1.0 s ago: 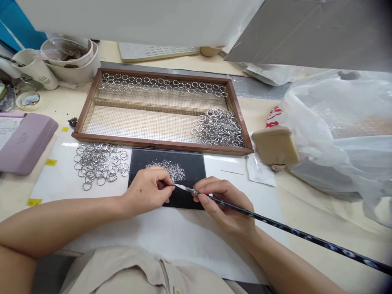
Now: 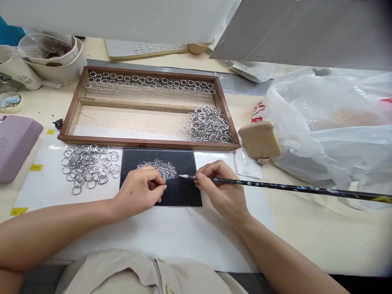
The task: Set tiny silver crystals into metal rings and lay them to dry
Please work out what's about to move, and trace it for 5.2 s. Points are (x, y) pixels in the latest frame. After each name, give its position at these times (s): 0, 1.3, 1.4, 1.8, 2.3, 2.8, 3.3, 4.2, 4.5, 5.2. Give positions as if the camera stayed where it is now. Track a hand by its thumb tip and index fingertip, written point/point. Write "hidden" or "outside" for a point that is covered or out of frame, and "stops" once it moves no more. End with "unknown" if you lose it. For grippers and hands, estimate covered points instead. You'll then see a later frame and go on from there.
right hand: (197, 173)/(205, 180) (197, 173)/(205, 180) (197, 173)/(205, 179) (199, 182)/(208, 188) (192, 186)/(201, 193) (191, 186)/(199, 192) (191, 185)/(199, 192) (197, 172)/(206, 181) (196, 172)/(203, 179) (194, 185)/(202, 192)

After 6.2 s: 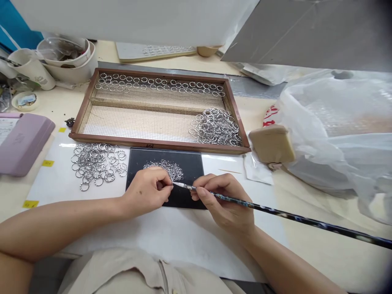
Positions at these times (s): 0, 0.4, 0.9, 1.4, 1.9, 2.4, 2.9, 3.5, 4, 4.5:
right hand: (198, 189)/(207, 195) (208, 179)/(216, 187) (204, 175)/(211, 183) (203, 188)/(213, 195) (201, 187)/(209, 195) (201, 188)/(209, 195) (202, 187)/(210, 194) (205, 175)/(212, 184) stops

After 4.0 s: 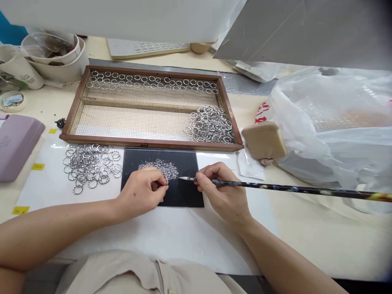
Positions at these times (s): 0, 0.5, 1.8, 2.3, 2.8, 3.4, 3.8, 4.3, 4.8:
right hand: (198, 174)/(206, 182) (198, 174)/(205, 182) (200, 186)/(207, 194) (195, 185)/(202, 193) (194, 185)/(201, 192) (201, 174)/(209, 183) (197, 173)/(205, 182) (201, 178)/(208, 185) (195, 178)/(203, 185)

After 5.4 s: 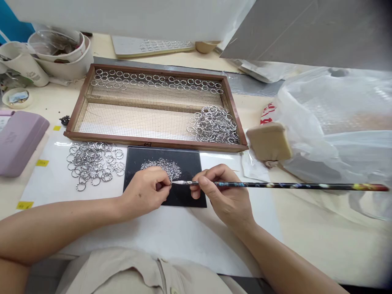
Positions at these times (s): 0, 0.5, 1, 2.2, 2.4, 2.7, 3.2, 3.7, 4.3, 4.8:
right hand: (199, 178)/(206, 184) (204, 173)/(213, 182) (199, 172)/(208, 181) (201, 176)/(209, 184) (201, 176)/(208, 184) (200, 176)/(208, 184) (204, 171)/(212, 180) (200, 171)/(208, 179) stops

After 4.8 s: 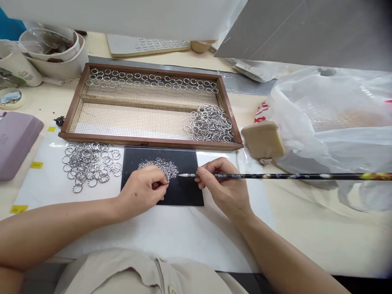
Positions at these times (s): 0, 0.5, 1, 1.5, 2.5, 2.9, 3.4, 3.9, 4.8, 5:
right hand: (198, 167)/(207, 176) (204, 162)/(209, 171) (199, 169)/(204, 175) (198, 169)/(202, 175) (228, 158)/(230, 166) (225, 155)/(218, 160) (188, 153)/(194, 153) (190, 159)/(197, 159) (196, 168)/(200, 167) (193, 171)/(197, 170)

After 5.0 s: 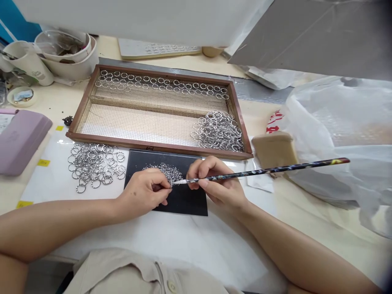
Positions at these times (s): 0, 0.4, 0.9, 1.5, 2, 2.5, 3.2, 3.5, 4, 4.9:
right hand: (200, 180)/(204, 179) (199, 182)/(203, 180) (198, 182)/(202, 181) (197, 182)/(202, 181) (199, 169)/(206, 170) (197, 168)/(203, 170) (201, 180)/(207, 183) (196, 182)/(202, 187) (195, 183)/(202, 188) (196, 164)/(201, 167)

